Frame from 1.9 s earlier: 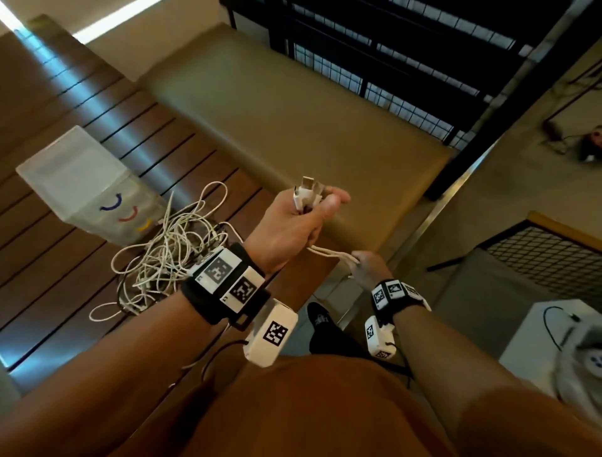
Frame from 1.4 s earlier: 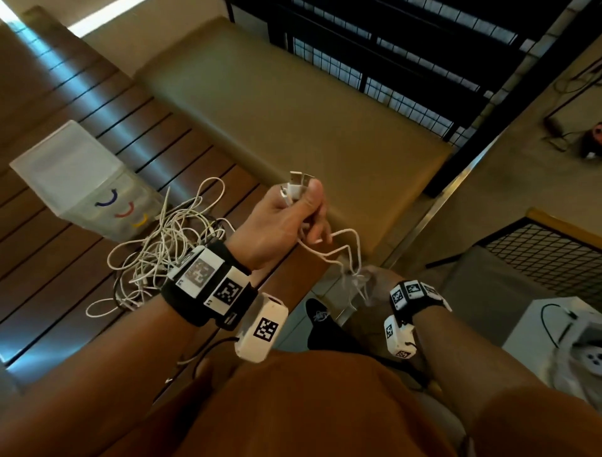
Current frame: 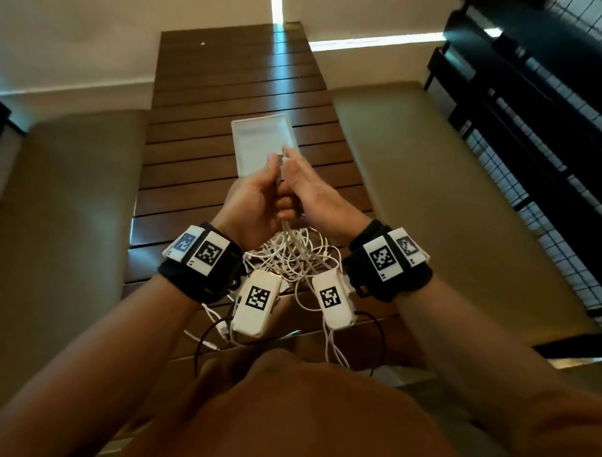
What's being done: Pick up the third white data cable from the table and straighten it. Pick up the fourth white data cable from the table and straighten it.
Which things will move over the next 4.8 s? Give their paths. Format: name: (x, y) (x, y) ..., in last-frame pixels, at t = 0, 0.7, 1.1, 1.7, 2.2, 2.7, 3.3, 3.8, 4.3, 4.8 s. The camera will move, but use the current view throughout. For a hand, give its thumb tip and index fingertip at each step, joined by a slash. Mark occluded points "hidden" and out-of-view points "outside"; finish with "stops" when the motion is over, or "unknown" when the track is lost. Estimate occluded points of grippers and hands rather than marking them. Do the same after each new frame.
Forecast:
bunch of data cables: (288, 234) (270, 287) (252, 303) (252, 301) (257, 290) (251, 283) (245, 274) (242, 275) (248, 279) (219, 282)
white data cable: hidden hidden (270, 276) (247, 232) (241, 233) (240, 242) (242, 242) (248, 240) (236, 224) (240, 249)
left hand: (275, 154)/(299, 170) (198, 212)/(211, 228) (207, 244)/(213, 244) (185, 216)/(192, 212) (214, 214)/(207, 220) (216, 204)/(229, 222) (210, 194)/(222, 213) (219, 198)/(223, 212) (203, 180)/(216, 195) (144, 158)/(155, 176)
right hand: (284, 160)/(269, 152) (273, 272)/(278, 278) (281, 297)/(274, 291) (249, 224)/(250, 221) (232, 205)/(225, 212) (218, 217)/(215, 230) (215, 222)/(223, 239) (228, 223)/(227, 234) (228, 232)/(232, 236) (263, 259)/(265, 262)

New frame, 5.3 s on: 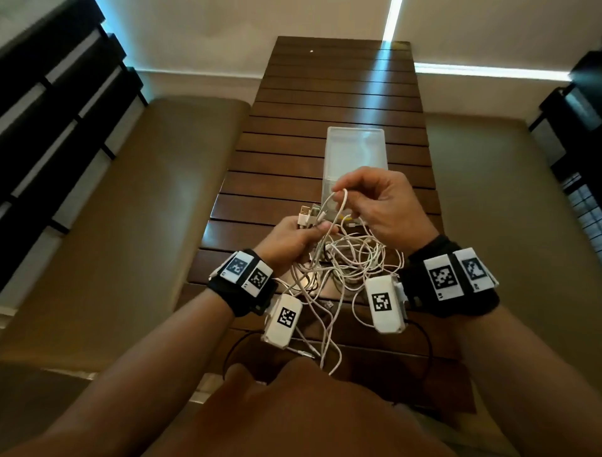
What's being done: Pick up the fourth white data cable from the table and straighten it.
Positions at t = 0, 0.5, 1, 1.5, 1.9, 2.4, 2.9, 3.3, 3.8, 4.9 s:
bunch of data cables: (315, 306) (302, 291) (312, 295) (282, 282) (290, 290) (315, 293) (304, 287) (301, 292) (312, 294) (526, 441)
white data cable: (340, 203) (350, 250) (369, 193) (313, 220) (298, 221) (380, 170) (451, 196) (349, 193) (411, 180) hidden
tangled pile of white cables: (350, 259) (336, 262) (344, 245) (312, 234) (313, 246) (333, 245) (336, 244) (333, 249) stops
left hand: (329, 227)/(336, 234) (315, 207)/(330, 200) (330, 215)/(331, 223) (272, 183)/(283, 185) (294, 186)/(303, 172) (335, 206)/(338, 208) (313, 197)/(311, 208) (325, 198)/(327, 209) (327, 206)/(332, 223) outside
right hand: (336, 194)/(332, 186) (325, 227)/(314, 230) (342, 184)/(330, 171) (348, 233)/(329, 222) (289, 193)/(288, 206) (330, 168)/(324, 168) (413, 183)/(399, 169) (330, 196)/(321, 178) (422, 170)/(420, 186) (480, 428)/(475, 454)

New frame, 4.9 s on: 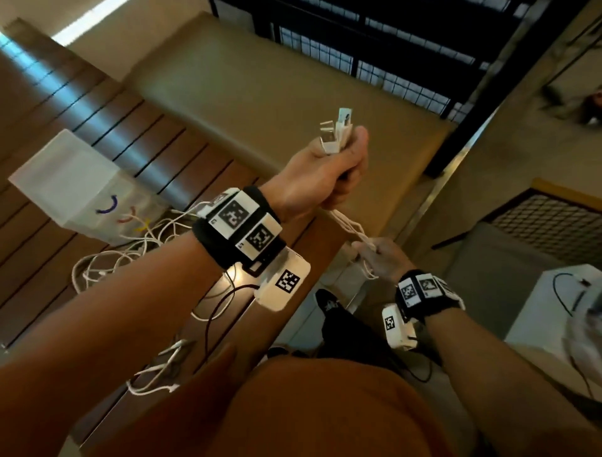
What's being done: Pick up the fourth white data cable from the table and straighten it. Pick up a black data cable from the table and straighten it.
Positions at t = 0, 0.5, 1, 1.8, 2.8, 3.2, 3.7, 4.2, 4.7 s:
bunch of data cables: (353, 229) (330, 252) (256, 263) (139, 308) (137, 352) (158, 325) (184, 318) (158, 307) (159, 304)
black data cable: hidden hidden hidden (159, 328) (159, 328) (92, 298) (74, 237) (107, 274) (104, 279)
left hand: (366, 136)/(352, 171) (337, 192)/(333, 217) (235, 217)/(240, 209) outside/(22, 304) (5, 349)/(34, 341) (56, 306)/(70, 300) (133, 294)/(136, 305) (89, 286)/(79, 261) (51, 258)/(70, 264)
right hand: (352, 243)/(362, 260) (351, 218)/(346, 211) (153, 204)/(182, 228) (161, 291)/(176, 300) (172, 315)/(166, 315) (91, 259)/(77, 265) (24, 154)/(3, 178) (77, 262)/(89, 278) (90, 272)/(90, 283)

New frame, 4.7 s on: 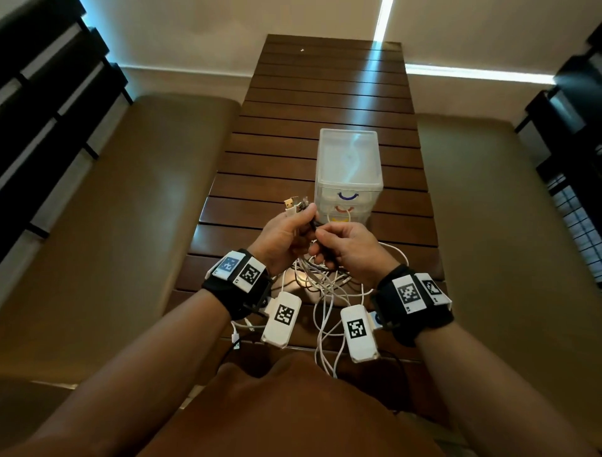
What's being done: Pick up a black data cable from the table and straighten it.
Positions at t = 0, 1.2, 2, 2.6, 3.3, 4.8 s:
bunch of data cables: (325, 297) (312, 301) (311, 297) (321, 308) (282, 301) (274, 301)
black data cable: (327, 253) (322, 208) (231, 157) (449, 122) (316, 102) (391, 183)
tangled pile of white cables: (329, 275) (329, 275) (334, 267) (346, 257) (330, 263) (329, 293)
left hand: (314, 206)/(318, 219) (305, 225)/(312, 224) (329, 206)/(346, 199) (335, 231)/(333, 236) (267, 189)/(271, 202) (271, 198)/(276, 207)
right hand: (316, 232)/(310, 238) (323, 211)/(316, 224) (327, 234)/(323, 233) (410, 119)/(409, 99) (381, 265)/(377, 268) (400, 201)/(366, 172)

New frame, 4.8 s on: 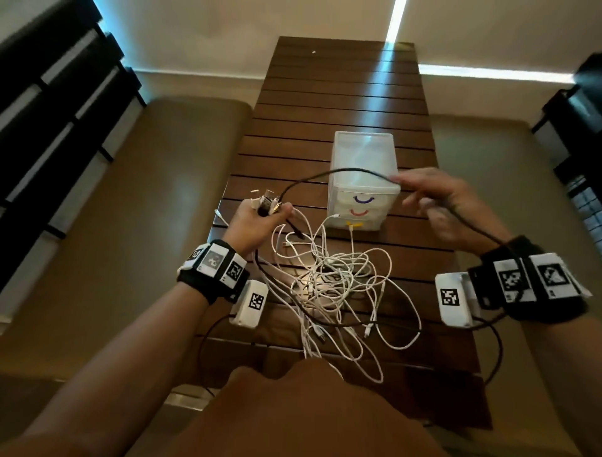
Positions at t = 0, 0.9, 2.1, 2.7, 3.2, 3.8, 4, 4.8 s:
bunch of data cables: (292, 306) (315, 305) (495, 364) (399, 338) (444, 368) (574, 444) (568, 453) (506, 440)
black data cable: (414, 188) (437, 256) (521, 401) (418, 351) outside (578, 438) (569, 447) (506, 440)
left hand: (289, 202)/(293, 212) (337, 199)/(354, 200) outside/(600, 315) (448, 235)/(438, 267) (527, 283)/(531, 306) outside outside outside/(599, 443)
right hand: (421, 205)/(387, 176) (434, 257)/(443, 268) (463, 415)/(455, 403) (437, 294)/(446, 276) (573, 384)/(564, 379) (511, 403)/(524, 427) (506, 417)/outside outside/(491, 431)

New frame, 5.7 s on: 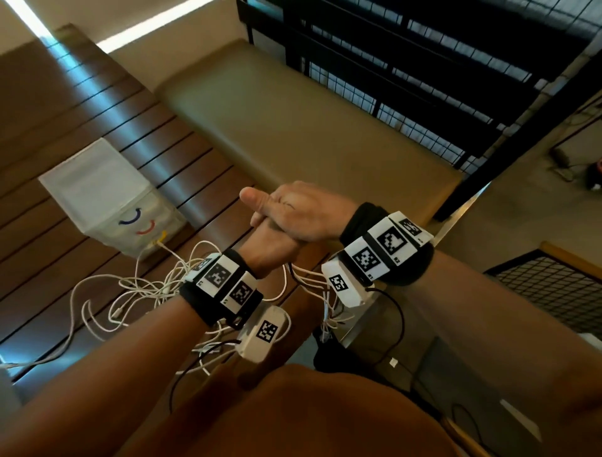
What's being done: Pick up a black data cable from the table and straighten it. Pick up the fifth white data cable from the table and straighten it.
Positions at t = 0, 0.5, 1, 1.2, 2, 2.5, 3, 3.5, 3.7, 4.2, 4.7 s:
bunch of data cables: (306, 280) (265, 252) (173, 292) (153, 313) (138, 403) (154, 366) (175, 352) (169, 342) (171, 341) (156, 331) (179, 335)
black data cable: (296, 265) (265, 251) (174, 293) (153, 314) (149, 405) (158, 369) (180, 362) (167, 349) (166, 346) (163, 331) (183, 339)
white data cable: hidden hidden hidden hidden (195, 336) (123, 291) (180, 248) (165, 286) (165, 292) (155, 275) (140, 248)
right hand: (244, 188)/(252, 228) (236, 177)/(220, 227) (170, 275)/(195, 309) (169, 300)/(187, 324) (211, 353)/(198, 355) (125, 253)/(112, 261) (125, 236)/(99, 240) (126, 288)/(126, 294) (128, 292)/(124, 297) (167, 291)/(183, 291) (125, 256)/(126, 256)

